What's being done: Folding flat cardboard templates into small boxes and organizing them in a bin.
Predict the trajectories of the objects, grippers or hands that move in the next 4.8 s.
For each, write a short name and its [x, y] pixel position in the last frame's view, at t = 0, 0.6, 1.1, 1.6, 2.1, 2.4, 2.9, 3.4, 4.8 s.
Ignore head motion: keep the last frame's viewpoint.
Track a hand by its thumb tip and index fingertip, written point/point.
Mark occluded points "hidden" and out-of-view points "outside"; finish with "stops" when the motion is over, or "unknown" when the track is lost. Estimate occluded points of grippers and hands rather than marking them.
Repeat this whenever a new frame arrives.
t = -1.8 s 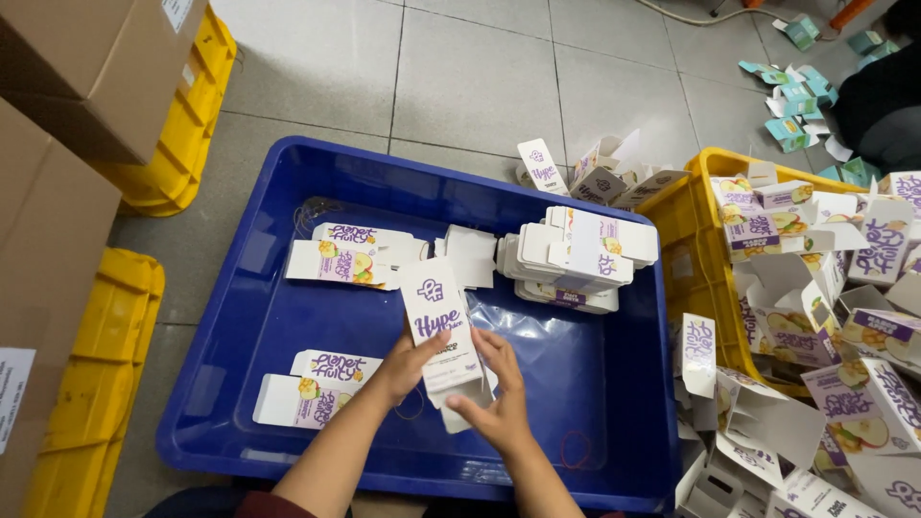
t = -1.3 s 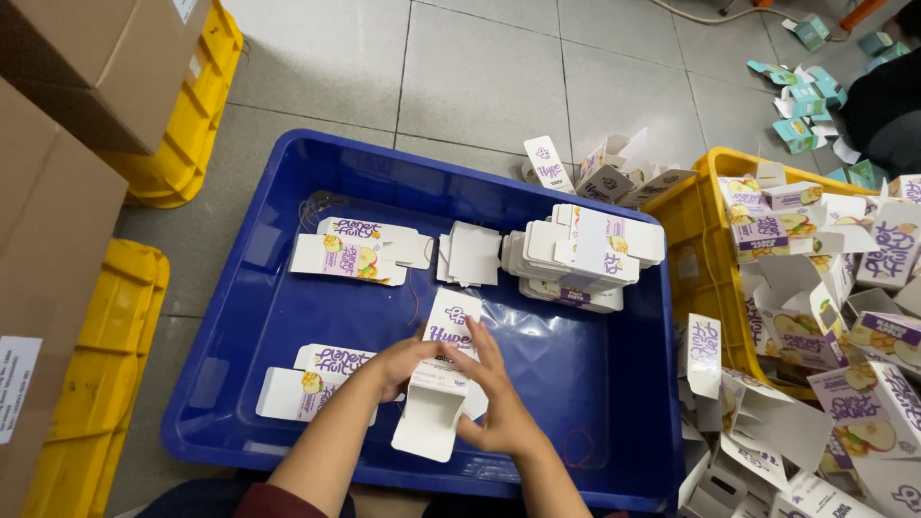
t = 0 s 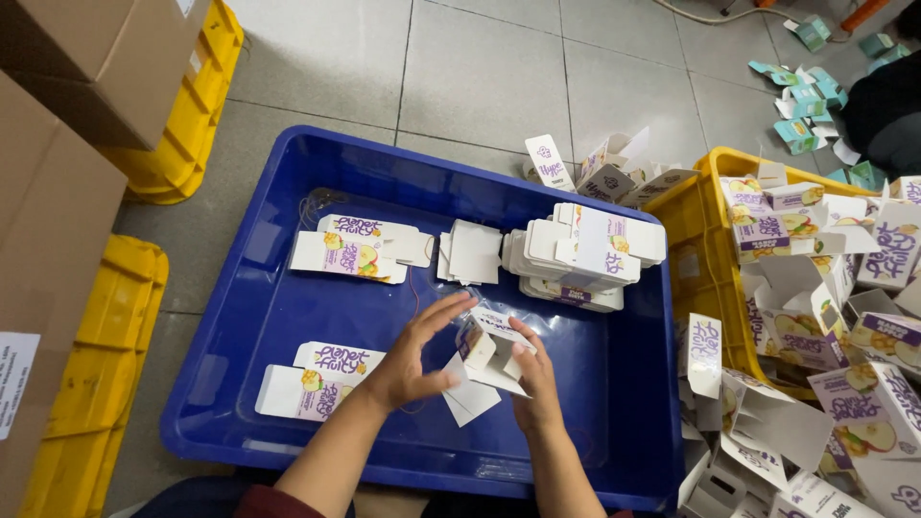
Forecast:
white and purple fruit-print carton: [494, 350] [469, 344] [459, 350] [446, 347] [453, 349] [442, 349] [433, 353] [426, 342] [460, 358]
left hand: [454, 386]/[477, 303] [471, 360]/[475, 327] [468, 376]/[472, 305] [467, 359]/[481, 318] [470, 367]/[472, 335] [462, 367]/[479, 328] [479, 356]/[485, 324] [481, 348]/[484, 322] [432, 398]/[432, 301]
right hand: [518, 352]/[508, 322] [465, 390]/[501, 319] [515, 374]/[497, 311] [495, 366]/[504, 314] [483, 378]/[495, 316] [471, 380]/[483, 320] [483, 365]/[493, 316] [432, 427]/[490, 324] [498, 342]/[505, 323]

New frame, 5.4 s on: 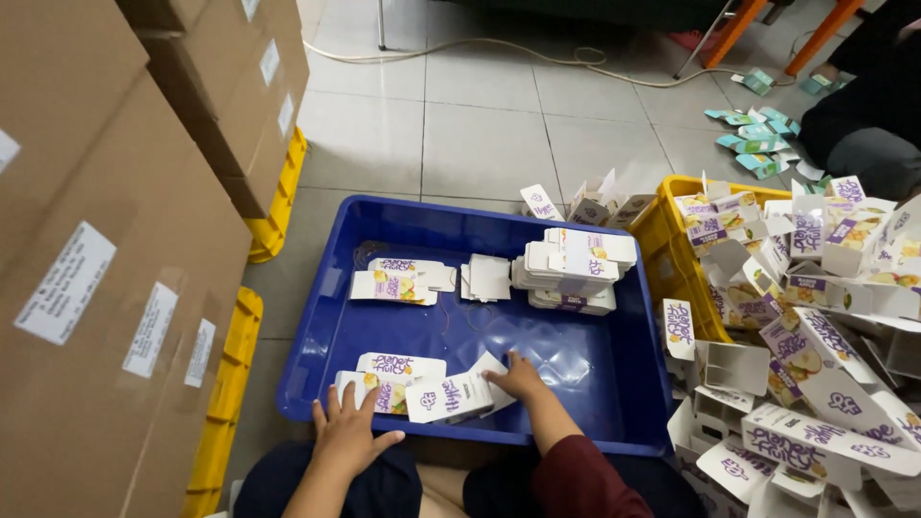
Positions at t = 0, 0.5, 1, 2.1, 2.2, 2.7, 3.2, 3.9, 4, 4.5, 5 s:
white and purple fruit-print carton: [450, 397] [436, 410] [436, 410] [436, 410] [436, 410] [436, 410] [436, 410] [436, 410] [436, 410] [436, 410] [427, 387]
white cardboard insert: [492, 377] [488, 382] [513, 481] outside outside outside outside outside outside outside [581, 500]
left hand: [400, 433]/[374, 389] [400, 435]/[373, 394] [436, 461]/[427, 423] outside outside outside outside outside outside [501, 499]/[470, 426] [452, 399]/[463, 378]
right hand: [484, 376]/[509, 352] [495, 370]/[502, 374] [528, 461]/[527, 439] outside outside outside outside outside outside outside [598, 492]/[557, 469]

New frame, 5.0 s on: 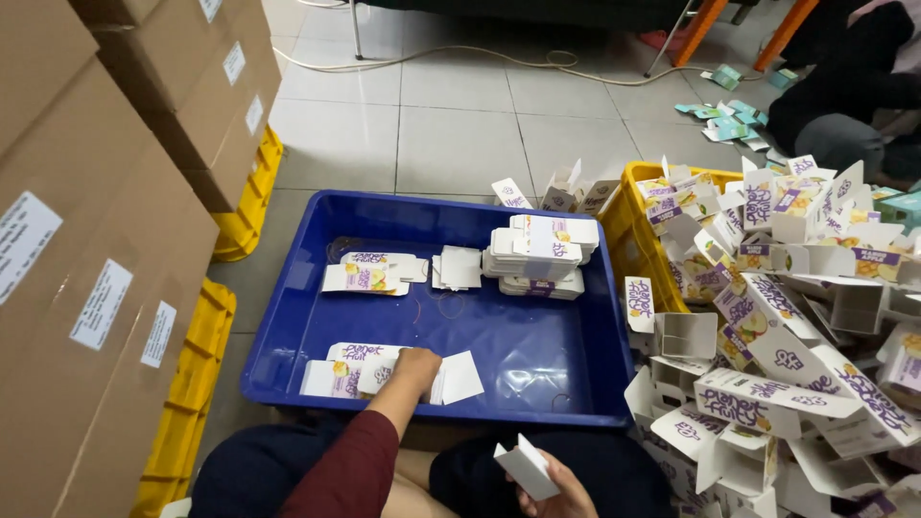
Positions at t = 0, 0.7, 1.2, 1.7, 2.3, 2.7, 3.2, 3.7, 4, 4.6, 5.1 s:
white and purple fruit-print carton: [396, 377] [380, 470] outside outside outside outside [472, 467] [827, 217] hidden hidden hidden
white and purple fruit-print carton: [345, 371] [345, 371] [345, 371] [345, 371] [345, 371] [345, 371] [345, 371] [345, 371] [345, 371] [345, 371] [357, 355]
white cardboard insert: [527, 468] [522, 494] outside outside outside hidden hidden hidden hidden hidden hidden
left hand: [421, 387]/[431, 367] [360, 514]/[356, 416] outside/[429, 483] outside/[422, 513] outside/[425, 493] outside/[422, 502] [452, 488]/[447, 423] [362, 399]/[340, 385] stops
right hand: [553, 465]/[518, 448] outside/[528, 473] outside outside outside outside [498, 484]/[482, 434] [802, 249]/[875, 213] [804, 274]/[837, 235] [457, 338]/[445, 303] [378, 369]/[358, 332]

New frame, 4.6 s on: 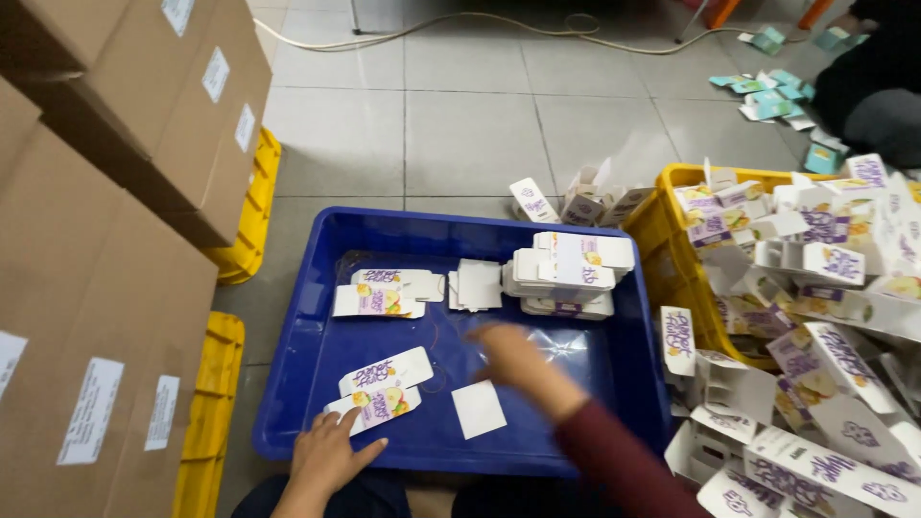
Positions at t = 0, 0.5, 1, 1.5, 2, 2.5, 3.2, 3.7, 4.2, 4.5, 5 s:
white and purple fruit-print carton: [378, 391] [371, 384] [452, 366] [455, 378] [478, 362] [480, 376] [477, 396] [470, 400] [468, 402] [471, 398] [493, 405]
left hand: [383, 443]/[351, 413] [378, 442]/[351, 421] [433, 400]/[402, 355] [455, 362]/[447, 353] [466, 366]/[461, 342] [477, 379]/[453, 323] [465, 401]/[472, 355] [470, 395]/[470, 340] [470, 392]/[479, 353] [464, 385]/[461, 347] [477, 400]/[488, 350]
right hand: [480, 381]/[465, 337] [393, 398]/[370, 358] [482, 357]/[478, 344] [458, 419]/[462, 362] [477, 393]/[480, 372] [484, 378]/[501, 330] [533, 345]/[540, 343] [503, 370]/[497, 359] [490, 380]/[484, 366] [486, 387]/[488, 345] [503, 358]/[487, 373]

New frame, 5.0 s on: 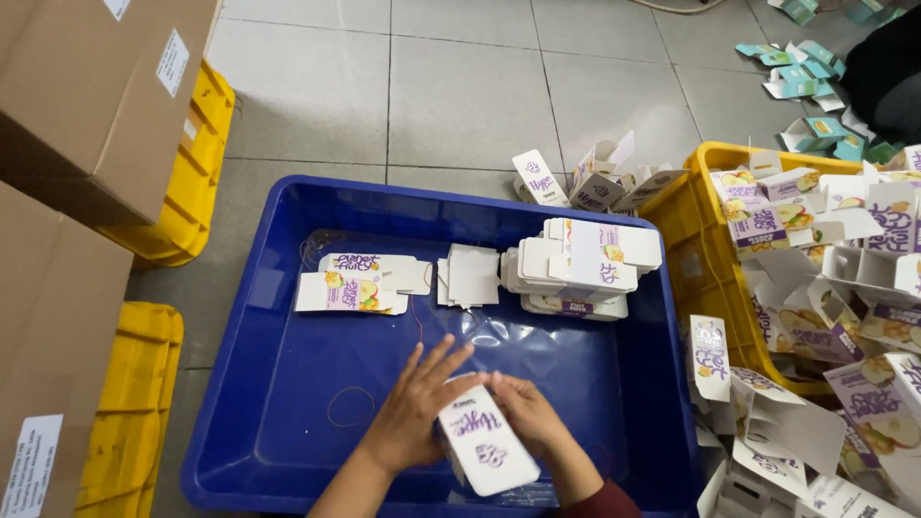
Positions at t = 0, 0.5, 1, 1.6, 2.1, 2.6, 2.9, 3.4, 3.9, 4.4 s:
white and purple fruit-print carton: [484, 436] [397, 333] [427, 366] [427, 373] [430, 351] [437, 352] [429, 358] [435, 376] stops
white cardboard insert: hidden [464, 427] [484, 360] [471, 356] [522, 327] [490, 352] [477, 361] [478, 382] hidden hidden
left hand: [465, 431]/[483, 374] [420, 366]/[400, 338] [424, 391]/[438, 371] [424, 407]/[434, 367] [430, 385]/[403, 346] [440, 390]/[419, 328] [422, 362]/[399, 322] [434, 370]/[420, 332] [433, 370]/[422, 337] [424, 367]/[424, 344]
right hand: [498, 377]/[477, 392] [476, 435]/[459, 377] [495, 355]/[488, 345] [470, 368]/[466, 345] [531, 338]/[540, 301] [485, 373]/[495, 345] [481, 378]/[476, 360] [475, 394]/[478, 378] [465, 401]/[463, 388] [471, 398]/[468, 392]

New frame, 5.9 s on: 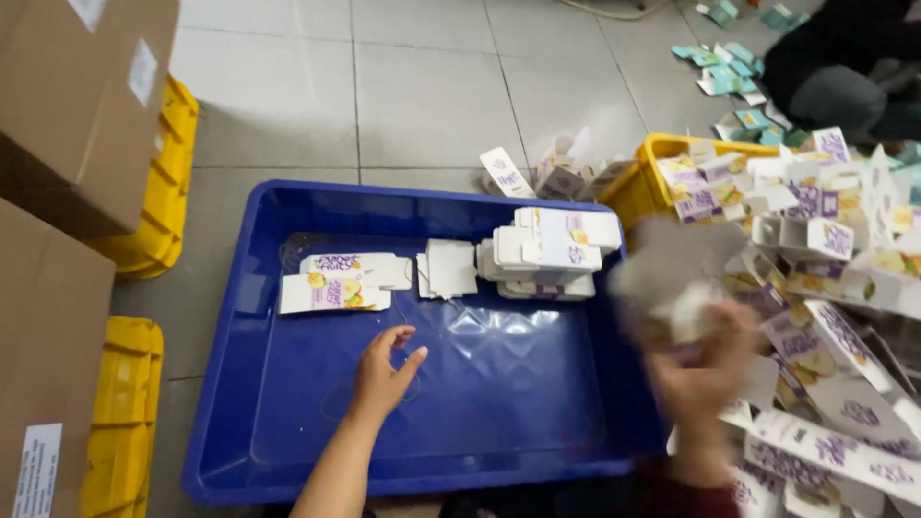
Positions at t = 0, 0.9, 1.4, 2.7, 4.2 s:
white and purple fruit-print carton: [676, 295] [668, 261] hidden hidden hidden
banded bundle of flat cartons: [554, 240] [554, 240] [554, 240] [554, 237] [405, 338]
left hand: [421, 355]/[411, 332] [417, 350]/[408, 330] [395, 333]/[380, 319] [353, 336]/[333, 309] [394, 348]/[387, 328]
right hand: [652, 325]/[707, 304] [686, 276]/[681, 243] [498, 281]/[493, 261] [539, 287]/[543, 195] [515, 339]/[532, 287]

